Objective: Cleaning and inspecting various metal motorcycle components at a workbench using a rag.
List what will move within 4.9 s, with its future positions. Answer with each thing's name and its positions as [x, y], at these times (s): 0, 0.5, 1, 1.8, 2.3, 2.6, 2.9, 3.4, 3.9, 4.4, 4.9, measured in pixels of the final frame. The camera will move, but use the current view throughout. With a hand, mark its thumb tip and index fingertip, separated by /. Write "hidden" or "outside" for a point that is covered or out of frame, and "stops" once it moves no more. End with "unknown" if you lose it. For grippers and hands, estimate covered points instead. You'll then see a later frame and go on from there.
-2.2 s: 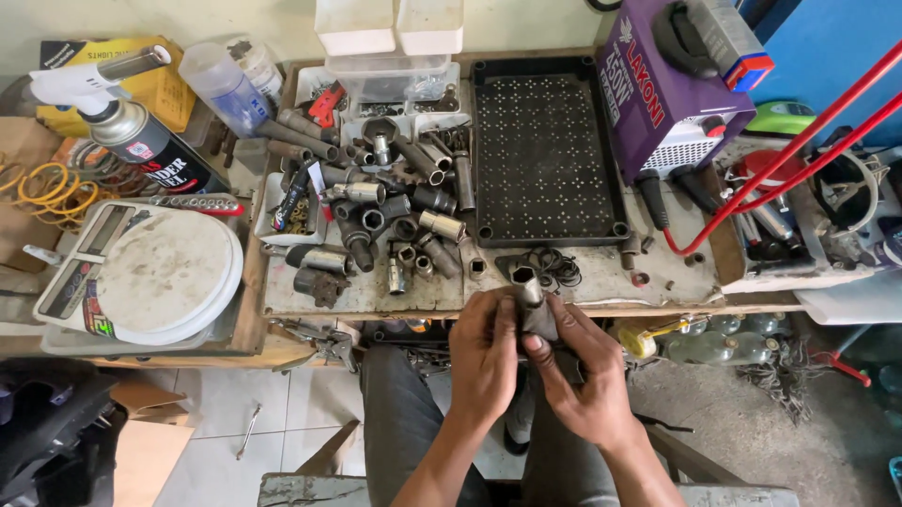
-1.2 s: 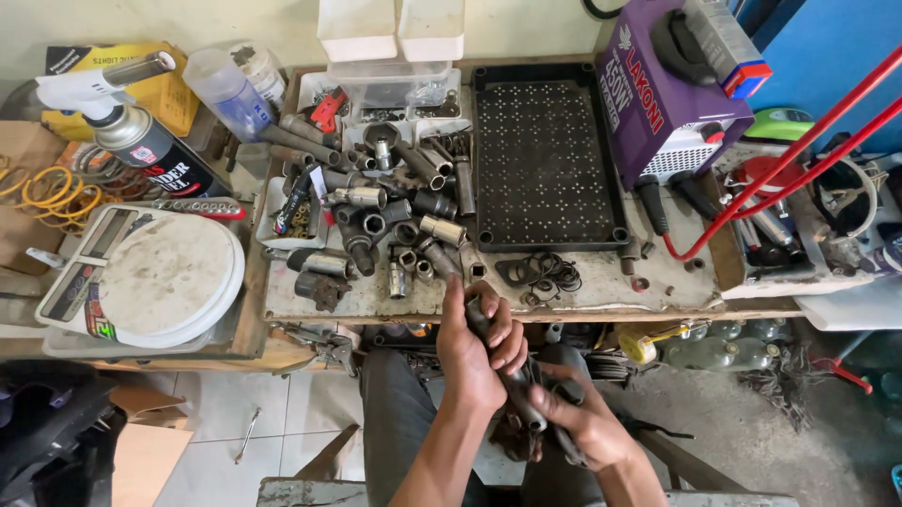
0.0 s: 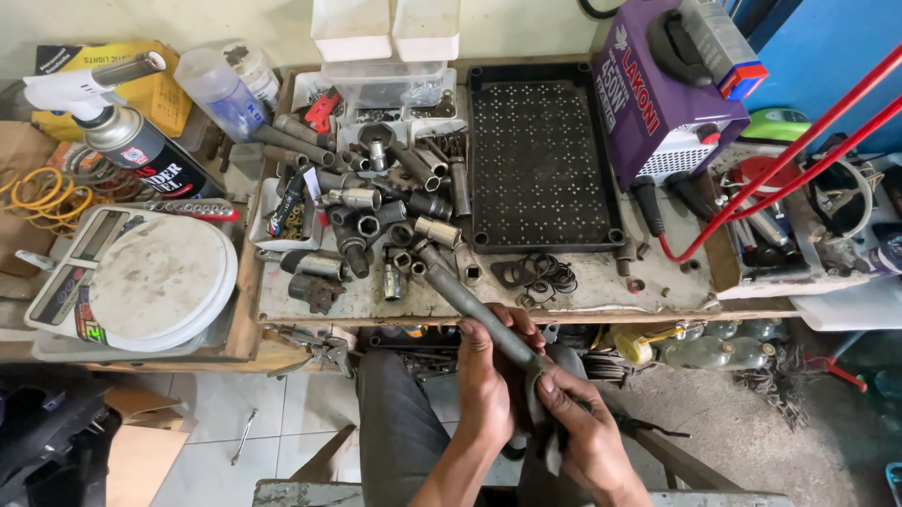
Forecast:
long grey metal socket tube: [482, 318] [469, 317] [467, 318] [513, 353] [531, 367] [526, 379] [528, 371] [526, 372] [545, 373] [577, 367] [553, 394]
dark greasy rag: [550, 401] [551, 390] [548, 396] [633, 391] [603, 379] [602, 388] [599, 387] [593, 385] [564, 360] [589, 335] [555, 353]
left hand: [467, 326]/[511, 327] [441, 320]/[488, 318] [450, 325]/[491, 319] [524, 369]/[515, 340] [530, 380]/[517, 357] [546, 400]/[516, 358] [537, 386]/[517, 372] [538, 390]/[507, 377] [534, 367]/[542, 413] [494, 346]/[528, 362] [541, 345]/[513, 321]
right hand: [548, 387]/[529, 376] [531, 379]/[541, 373] [523, 385]/[527, 360] [608, 398]/[630, 359] [576, 381]/[590, 351] [574, 393]/[580, 367] [572, 389]/[576, 366] [589, 400]/[572, 364] [549, 367]/[562, 331] [592, 316]/[583, 289] [565, 335]/[552, 323]

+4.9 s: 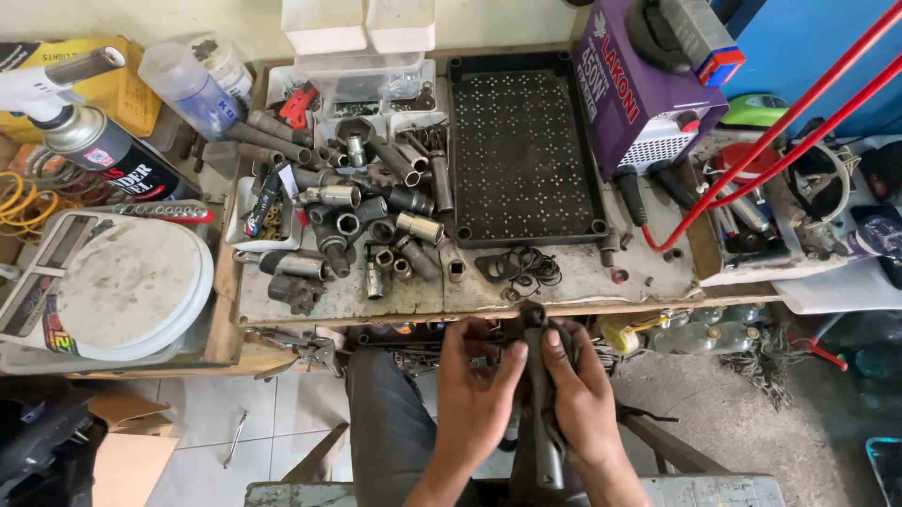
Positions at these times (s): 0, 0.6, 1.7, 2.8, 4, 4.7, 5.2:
long grey metal socket tube: [541, 401] [456, 322] [525, 333] [505, 309] [500, 339] [531, 348] [530, 325]
dark greasy rag: [543, 359] [503, 413] [540, 403] [505, 350] [527, 391] [544, 362] [524, 364]
left hand: [527, 353]/[499, 327] [450, 327]/[482, 330] unknown
right hand: [552, 340]/[540, 327] [500, 432]/[504, 440] [524, 384]/[529, 355] [531, 363]/[525, 308] [541, 408]/[531, 378] [539, 324]/[523, 330] [506, 365]/[491, 351]

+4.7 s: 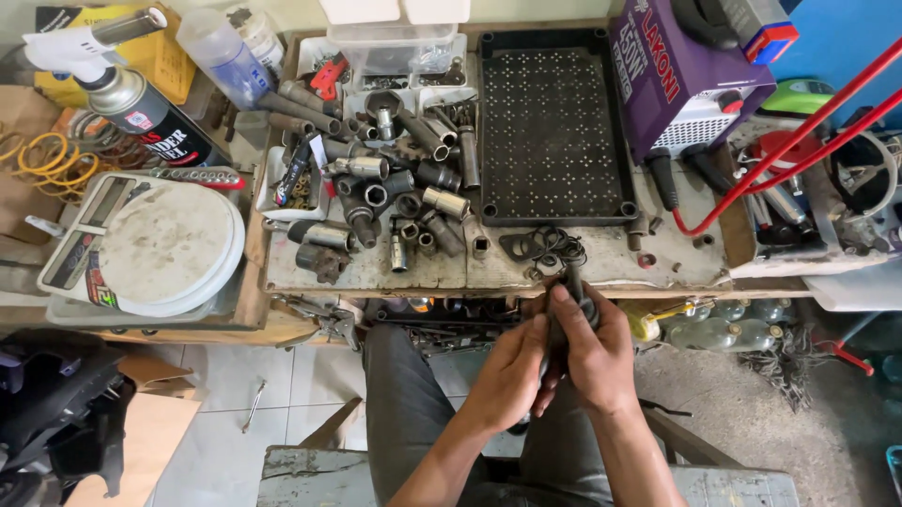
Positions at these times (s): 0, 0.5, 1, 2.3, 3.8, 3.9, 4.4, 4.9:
long grey metal socket tube: [554, 317] [553, 295] [530, 309] [500, 323] [500, 340] [493, 333] [465, 333] [488, 338]
dark greasy rag: [567, 331] [546, 333] [547, 366] [570, 376] [536, 319] [541, 319] [516, 360] [473, 357]
left hand: [541, 322]/[555, 359] [518, 334]/[528, 368] [538, 293]/[552, 291] [532, 320]/[530, 330] [527, 335]/[539, 331] [518, 324]/[527, 297] [473, 312]/[495, 330] [414, 311]/[466, 326]
right hand: [563, 294]/[546, 299] [528, 332]/[513, 319] [534, 355]/[528, 355] [599, 351]/[569, 319] [549, 359]/[536, 329] [529, 374]/[531, 334] [496, 414]/[508, 376] [515, 392]/[499, 369]

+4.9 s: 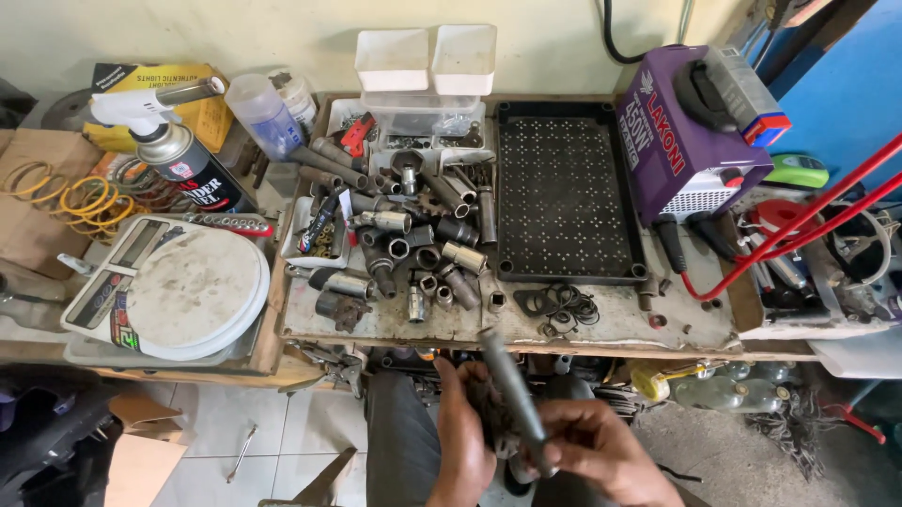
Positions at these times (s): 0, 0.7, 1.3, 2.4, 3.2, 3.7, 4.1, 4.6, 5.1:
long grey metal socket tube: [516, 399] [512, 157] [507, 155] [513, 152] [518, 150] stops
dark greasy rag: [493, 415] [486, 446] [491, 443] [490, 437] [490, 440] [490, 435] [542, 422] [580, 418] [590, 402]
shorter steel socket tube: [445, 194] [445, 194] [445, 194] [445, 194] [445, 194] [445, 194] [445, 194] [467, 275] [500, 396]
left hand: [436, 365]/[487, 382] [426, 393]/[472, 412] [431, 389]/[475, 410] [430, 383]/[466, 403] [428, 382]/[465, 405] [430, 381]/[465, 399] [477, 302]/[492, 301] [458, 200]/[444, 181] [486, 408]/[498, 388]
right hand: [541, 456]/[524, 430] [514, 175]/[523, 175] [509, 177]/[520, 174] [511, 188]/[528, 184] [526, 187]/[534, 169] [518, 200]/[536, 182] [545, 430]/[542, 417] [596, 442]/[596, 424] [551, 462]/[602, 397]

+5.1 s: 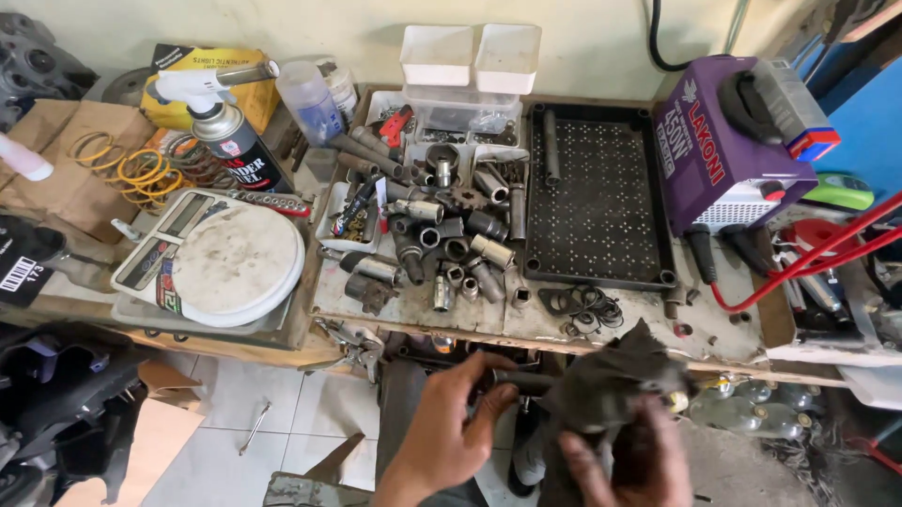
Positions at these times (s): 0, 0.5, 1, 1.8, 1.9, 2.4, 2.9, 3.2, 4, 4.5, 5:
dark greasy rag: [609, 394] [569, 437] [589, 427] [589, 260] [594, 239] [584, 291] [586, 354] [575, 363] [548, 329] [561, 315] [572, 310]
shorter steel socket tube: [521, 380] [535, 422] [553, 387] [565, 203] [566, 187] [537, 254] [554, 312] [546, 321] [593, 343] [589, 333] [603, 331]
left hand: [508, 389]/[519, 373] [533, 429]/[538, 422] [541, 381]/[551, 355] [548, 160]/[552, 169] [551, 141]/[554, 154] [537, 206]/[527, 197] [550, 271]/[557, 252] [550, 301]/[555, 274] [555, 343]/[582, 346] [541, 336]/[560, 356] [553, 334]/[572, 349]
right hand: [566, 450]/[622, 390] [578, 443]/[574, 424] [629, 392]/[613, 378] [585, 235]/[593, 209] [590, 214]/[597, 191] [582, 298]/[582, 264] [598, 371]/[579, 318] [577, 359]/[573, 331] [586, 350]/[582, 327] [569, 347]/[575, 320] [598, 328]/[592, 321]

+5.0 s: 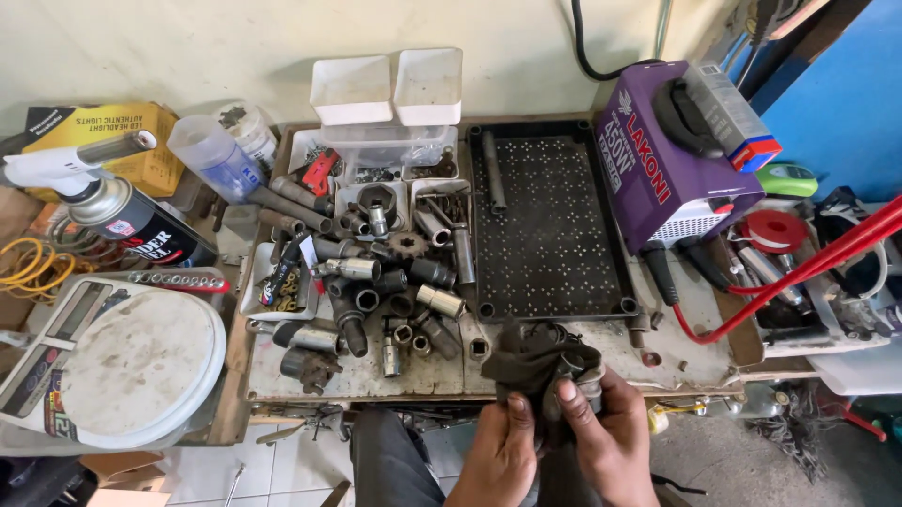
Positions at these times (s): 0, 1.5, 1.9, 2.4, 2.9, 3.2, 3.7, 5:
dark greasy rag: [536, 366] [525, 437] [535, 462] [534, 399] [523, 397] [520, 395] [546, 476] [576, 386]
shorter steel socket tube: [574, 377] [513, 409] [505, 414] [555, 411] [564, 395] [566, 385] [537, 422] [591, 357]
left hand: [517, 399]/[542, 405] [518, 428]/[508, 369] [503, 417]/[517, 394] [530, 398]/[562, 432] [529, 410]/[551, 420] [518, 413]/[526, 450] [555, 437]/[543, 408] [567, 366]/[549, 331]
right hand: [565, 389]/[557, 379] [536, 435]/[524, 396] [562, 425]/[541, 439] [551, 416]/[527, 393] [545, 422]/[535, 405] [548, 403]/[539, 391] [565, 415]/[546, 443] [597, 361]/[577, 376]

